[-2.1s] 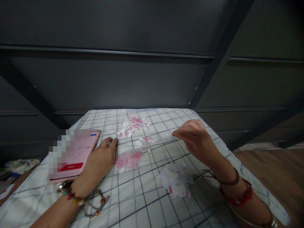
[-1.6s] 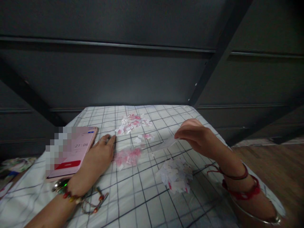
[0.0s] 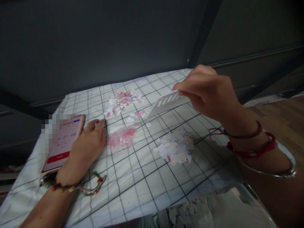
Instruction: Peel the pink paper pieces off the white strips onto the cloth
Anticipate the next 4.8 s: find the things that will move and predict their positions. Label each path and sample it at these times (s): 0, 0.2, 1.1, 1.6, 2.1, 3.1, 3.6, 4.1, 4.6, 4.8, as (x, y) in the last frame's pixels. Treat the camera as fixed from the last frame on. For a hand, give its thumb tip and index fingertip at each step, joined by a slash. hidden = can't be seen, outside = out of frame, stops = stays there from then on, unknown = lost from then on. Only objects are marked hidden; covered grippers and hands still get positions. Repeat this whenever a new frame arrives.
white slotted plastic comb: (166, 104) (161, 105) (169, 110) (170, 104) (165, 103) (170, 110) (156, 110) (151, 110) (147, 112) (151, 115)
left hand: (103, 128)/(104, 120) (103, 129)/(104, 120) (103, 129)/(104, 120) (102, 129)/(103, 121) (103, 127)/(105, 118) (107, 129)/(114, 122) stops
right hand: (179, 90)/(170, 98) (177, 91)/(165, 98) (178, 96)/(171, 104) (182, 92)/(177, 97) (176, 91)/(172, 96) (181, 96)/(176, 101) (170, 97)/(163, 102) (169, 99)/(156, 105) (167, 99)/(155, 106) (165, 102)/(154, 108)

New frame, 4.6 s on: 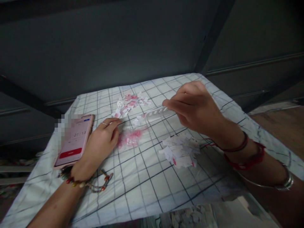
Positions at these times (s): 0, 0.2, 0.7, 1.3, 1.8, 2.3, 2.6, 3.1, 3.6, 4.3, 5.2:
white slotted plastic comb: (157, 115) (161, 118) (160, 115) (155, 115) (158, 114) (166, 111) (165, 114) (168, 114) (172, 118) (164, 121) (167, 115)
right hand: (177, 103)/(164, 110) (175, 106)/(164, 112) (174, 105)/(166, 110) (172, 106)/(162, 109) (177, 103)/(168, 110) (178, 102)/(170, 107) (180, 104)/(173, 110) (183, 100)/(172, 107) (186, 102)/(180, 110) (178, 107)/(170, 115) (182, 107)/(175, 114)

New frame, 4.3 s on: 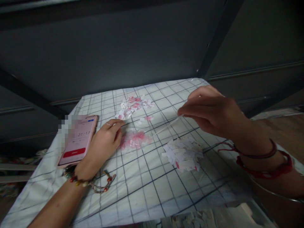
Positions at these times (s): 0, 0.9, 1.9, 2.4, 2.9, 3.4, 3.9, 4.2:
white slotted plastic comb: (171, 123) (174, 117) (166, 113) (159, 119) (161, 122) (155, 115) (154, 113) (164, 115)
right hand: (186, 110)/(177, 117) (190, 110)/(183, 117) (184, 106)/(173, 110) (179, 109)/(170, 116) (178, 112)/(170, 118) (176, 107)/(165, 117) (177, 105)/(163, 112) (183, 105)/(174, 113)

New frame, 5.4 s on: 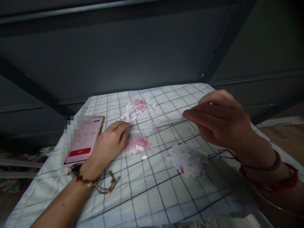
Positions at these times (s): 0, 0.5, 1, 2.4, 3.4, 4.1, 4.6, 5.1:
white slotted plastic comb: (172, 122) (170, 119) (164, 120) (171, 121) (167, 123) (165, 124) (171, 120) (168, 123)
right hand: (193, 116)/(183, 122) (190, 111)/(181, 117) (188, 112)/(175, 119) (192, 111)/(179, 117) (190, 111)/(178, 118) (186, 111)/(174, 116) (193, 108)/(182, 116) (188, 111)/(176, 118)

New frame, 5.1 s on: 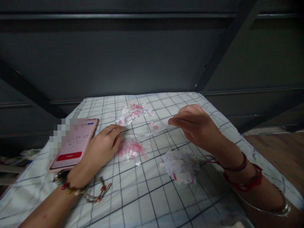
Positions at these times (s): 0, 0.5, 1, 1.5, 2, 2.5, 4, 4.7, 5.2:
white slotted plastic comb: (161, 130) (167, 126) (174, 131) (179, 119) (172, 118) (167, 116) (172, 118) (171, 118) (173, 121)
right hand: (180, 120)/(169, 126) (186, 117)/(175, 123) (188, 119)/(180, 125) (194, 113)/(188, 117) (187, 112)/(178, 115) (181, 111)/(173, 111) (189, 113)/(179, 115) (188, 113)/(180, 115) (192, 115)/(182, 117)

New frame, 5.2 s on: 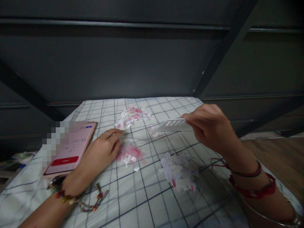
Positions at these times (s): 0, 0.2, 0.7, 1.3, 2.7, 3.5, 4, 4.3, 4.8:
white slotted plastic comb: (173, 126) (174, 128) (176, 126) (168, 131) (172, 135) (178, 133) (165, 123) (171, 127) (168, 128)
right hand: (191, 120)/(181, 122) (192, 121)/(181, 124) (194, 121)/(185, 125) (187, 124)/(177, 128) (195, 128)/(183, 134) (202, 130)/(190, 133) (189, 120)/(172, 121) (192, 122)/(177, 123) (191, 121)/(176, 123)

